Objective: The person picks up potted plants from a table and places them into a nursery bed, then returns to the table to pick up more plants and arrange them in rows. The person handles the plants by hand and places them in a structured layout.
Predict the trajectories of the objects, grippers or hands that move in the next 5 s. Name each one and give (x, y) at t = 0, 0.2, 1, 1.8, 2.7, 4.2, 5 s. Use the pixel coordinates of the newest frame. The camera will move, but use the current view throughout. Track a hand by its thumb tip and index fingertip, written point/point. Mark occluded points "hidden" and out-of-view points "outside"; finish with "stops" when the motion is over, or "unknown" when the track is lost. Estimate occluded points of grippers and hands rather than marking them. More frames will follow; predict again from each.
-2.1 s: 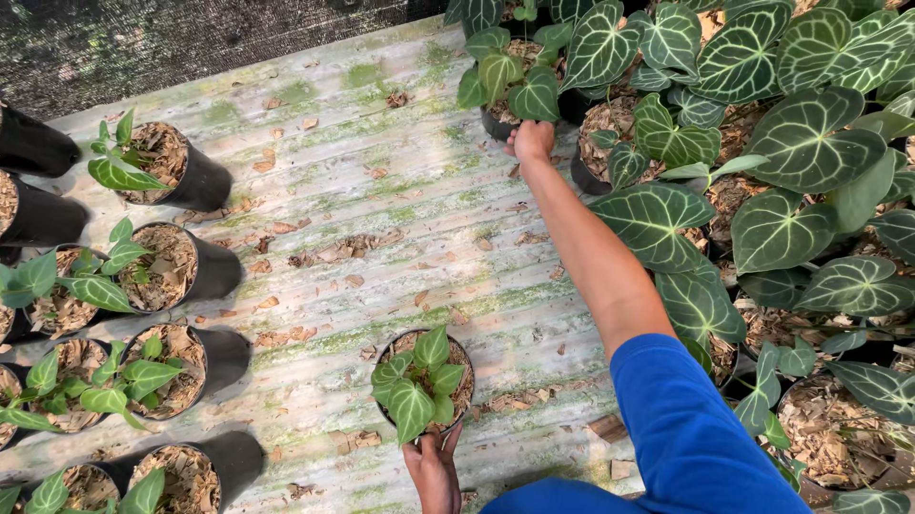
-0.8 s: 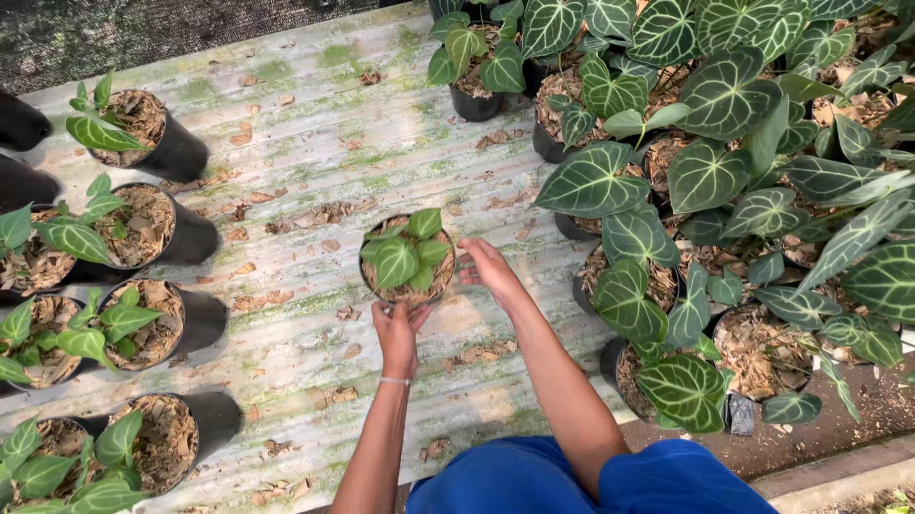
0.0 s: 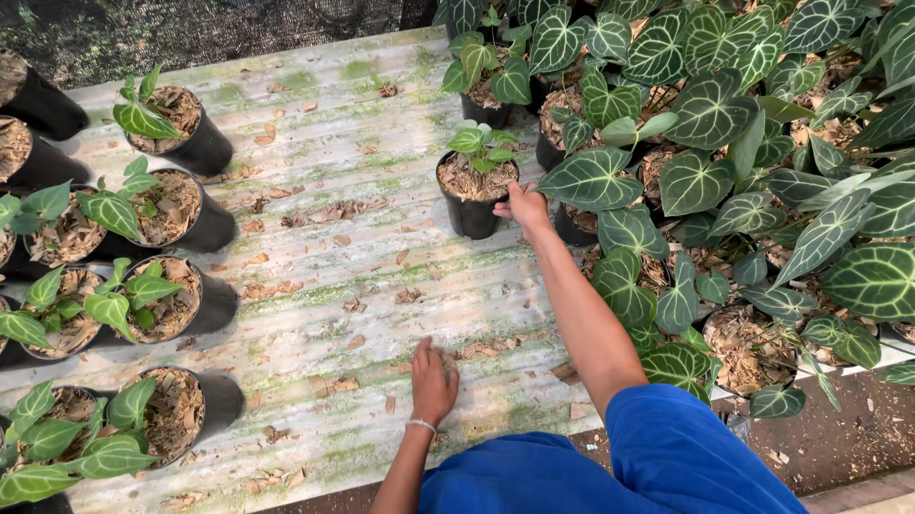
black pot with light green leaf cluster: (476, 183) (485, 165) (504, 150) (496, 146) stops
black pot with heart-shaped green leaves: (169, 414) (169, 414) (169, 414) (169, 414) (257, 373) (519, 220) (517, 216)
black pot with several small veined leaves: (60, 428) (60, 428) (60, 428) (60, 428) (60, 428) (417, 368) (530, 302)
left hand: (454, 368)/(440, 344) (460, 389)/(442, 355) (466, 397)/(441, 358) (263, 417)/(274, 401) (120, 434)/(137, 425) (411, 407)/(409, 396) (500, 323)/(503, 317)
right hand: (507, 171)/(511, 184) (512, 168)/(514, 178) (526, 154)/(524, 164) (388, 286)/(386, 288) (307, 380)/(311, 374) (535, 229)/(538, 236) (563, 337)/(561, 329)

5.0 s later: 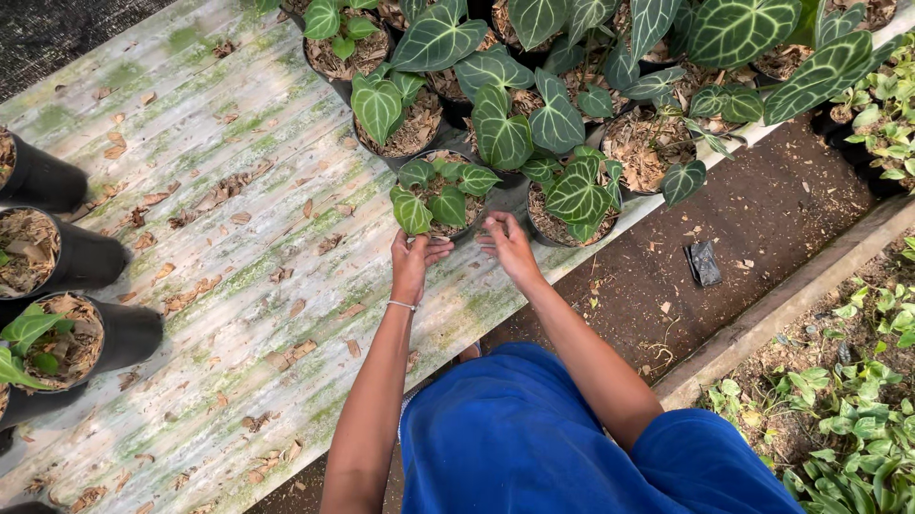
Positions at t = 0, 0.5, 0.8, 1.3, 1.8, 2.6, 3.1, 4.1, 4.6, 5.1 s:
black pot with two small leaves: outside outside outside outside outside outside outside (308, 471) (359, 447) (372, 385)
black pot with bright pointed leaves: (69, 340) (69, 340) (69, 340) (69, 340) (69, 340) (101, 336) (197, 336) (391, 335) (484, 258) (492, 239)
left hand: (425, 228)/(428, 223) (431, 225)/(431, 223) (409, 261)/(412, 259) outside outside outside outside (337, 499)/(335, 490) (376, 482)/(374, 472) (384, 422)/(382, 414)
right hand: (488, 216)/(487, 213) (477, 210)/(481, 210) (499, 214)/(480, 220) (289, 325)/(293, 326) (100, 305)/(121, 298) (101, 319)/(110, 316) unknown

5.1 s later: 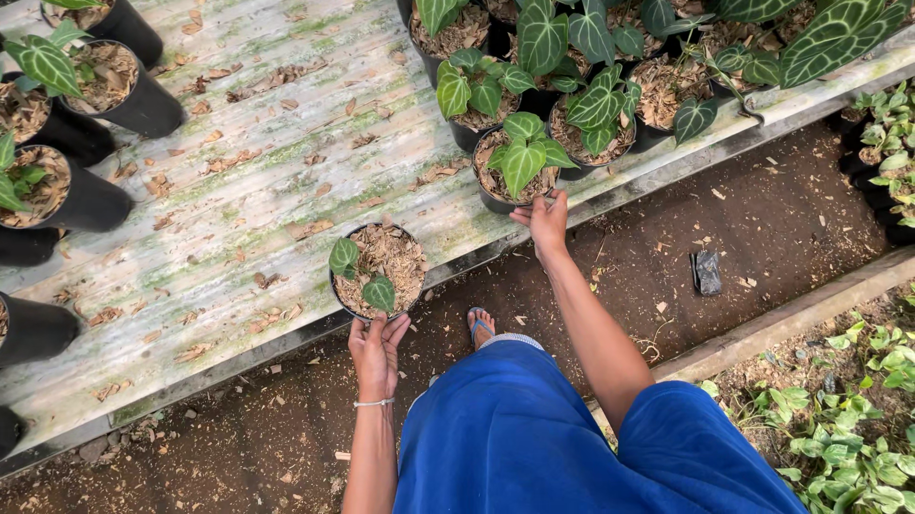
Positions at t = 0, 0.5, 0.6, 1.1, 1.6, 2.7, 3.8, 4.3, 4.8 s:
black pot with two small leaves: (377, 270) (392, 232) (390, 226) (314, 188) (296, 79) outside outside stops
black pot with one long veined leaf and shoots: (97, 17) (97, 17) (97, 17) (97, 17) (97, 17) (97, 17) (97, 17) (140, 4) outside
left hand: (380, 315)/(379, 308) (392, 281)/(391, 275) (392, 275)/(390, 272) (338, 231)/(337, 235) (342, 178)/(323, 164) (330, 164)/(288, 145) (332, 163)/(294, 142) (334, 168)/(297, 146) (334, 163)/(292, 140)
right hand: (536, 192)/(545, 186) (523, 224)/(511, 225) (482, 241)/(475, 244) (386, 222)/(392, 214) (369, 121)/(377, 117) outside (171, 37)/(184, 52) (183, 13)/(193, 14) outside

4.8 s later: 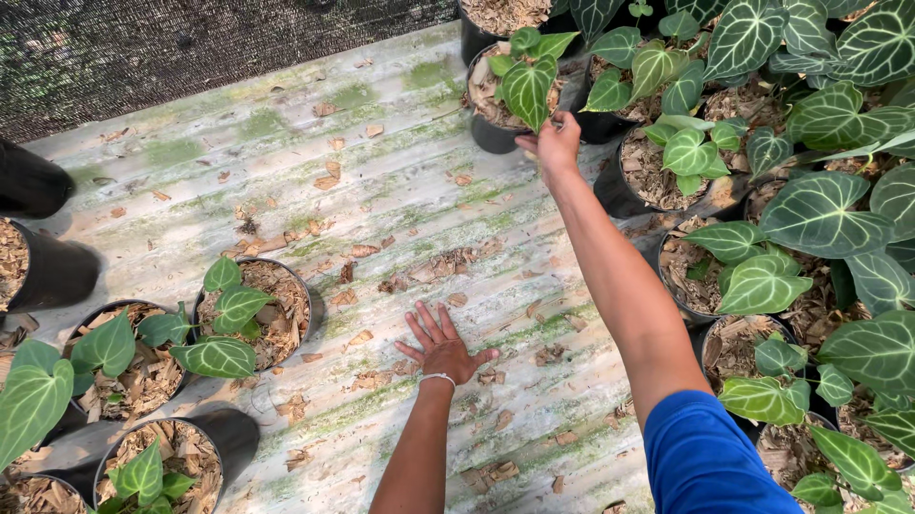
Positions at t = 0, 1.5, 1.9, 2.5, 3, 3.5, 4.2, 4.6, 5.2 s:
black pot with one long veined leaf and shoots: (512, 94) (530, 86) stops
black pot with small veined leaves: (257, 311) (257, 311) (254, 312) (518, 208) (565, 175) (564, 172) (572, 188) stops
left hand: (501, 352)/(435, 305) (501, 345)/(441, 294) (452, 401)/(418, 368) (447, 416)/(408, 378) (448, 415)/(408, 377) (448, 415)/(408, 376) (451, 420)/(406, 375) (450, 423)/(406, 375) (249, 452)/(241, 446)
right hand: (541, 109)/(543, 105) (373, 312)/(382, 302) (287, 314)/(294, 301) (545, 214)/(547, 214) (589, 184)/(588, 189) (587, 182)/(579, 186) (585, 199)/(576, 195) (587, 207)/(575, 202) (530, 276)/(530, 274)

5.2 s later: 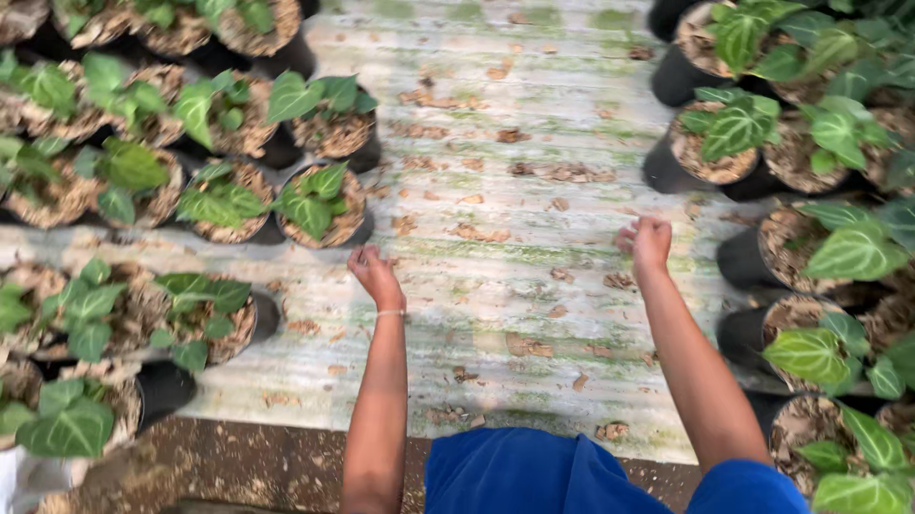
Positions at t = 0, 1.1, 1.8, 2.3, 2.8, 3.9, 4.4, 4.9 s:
black pot with narrow green leaves: (323, 206) (637, 254) (716, 237) (712, 228) stops
black pot with blue-green pointed leaves: (336, 126) (336, 126) (336, 126) (336, 126) (339, 125) (678, 334) (706, 326) (704, 322)
left hand: (369, 239)/(360, 238) (576, 301)/(569, 289) (540, 362)/(540, 312) (489, 264)/(490, 258) (342, 131)/(344, 146) (641, 331)/(634, 318) (673, 318)/(658, 310) (676, 311)/(660, 302)
right hand: (644, 202)/(642, 204) (647, 284)/(653, 271) (723, 258)/(725, 253) (717, 258)/(715, 269) (583, 341)/(580, 335) (701, 370)/(700, 357) (730, 361)/(725, 346) (738, 358)/(738, 342)

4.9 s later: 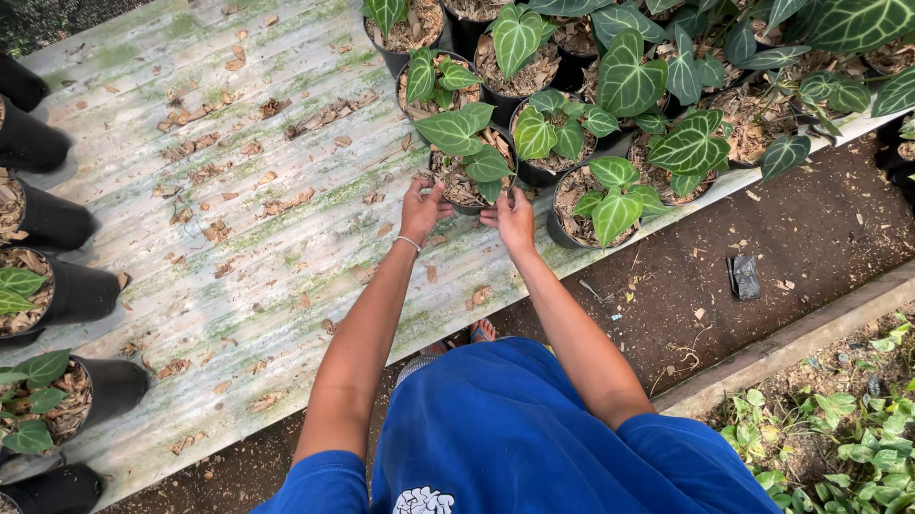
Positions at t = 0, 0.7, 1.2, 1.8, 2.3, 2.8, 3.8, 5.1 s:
black pot with one large dark leaf: outside outside outside outside outside (72, 467) (401, 282) (322, 251)
black pot with small dark leaves and a pale leaf: (60, 400) (60, 400) (60, 400) (60, 400) (60, 400) (152, 353) (500, 240) (496, 235)
left hand: (446, 173)/(441, 176) (438, 189)/(443, 194) (263, 316)/(273, 309) outside (41, 499)/(63, 509) (109, 454)/(120, 455) (404, 319)/(399, 313) (332, 282)/(328, 282)
right hand: (498, 179)/(502, 169) (514, 165)/(504, 160) (417, 262)/(412, 262) (111, 378)/(128, 369) (117, 356)/(135, 367) (210, 315)/(221, 327) (522, 261)/(516, 266) (361, 267)/(363, 267)

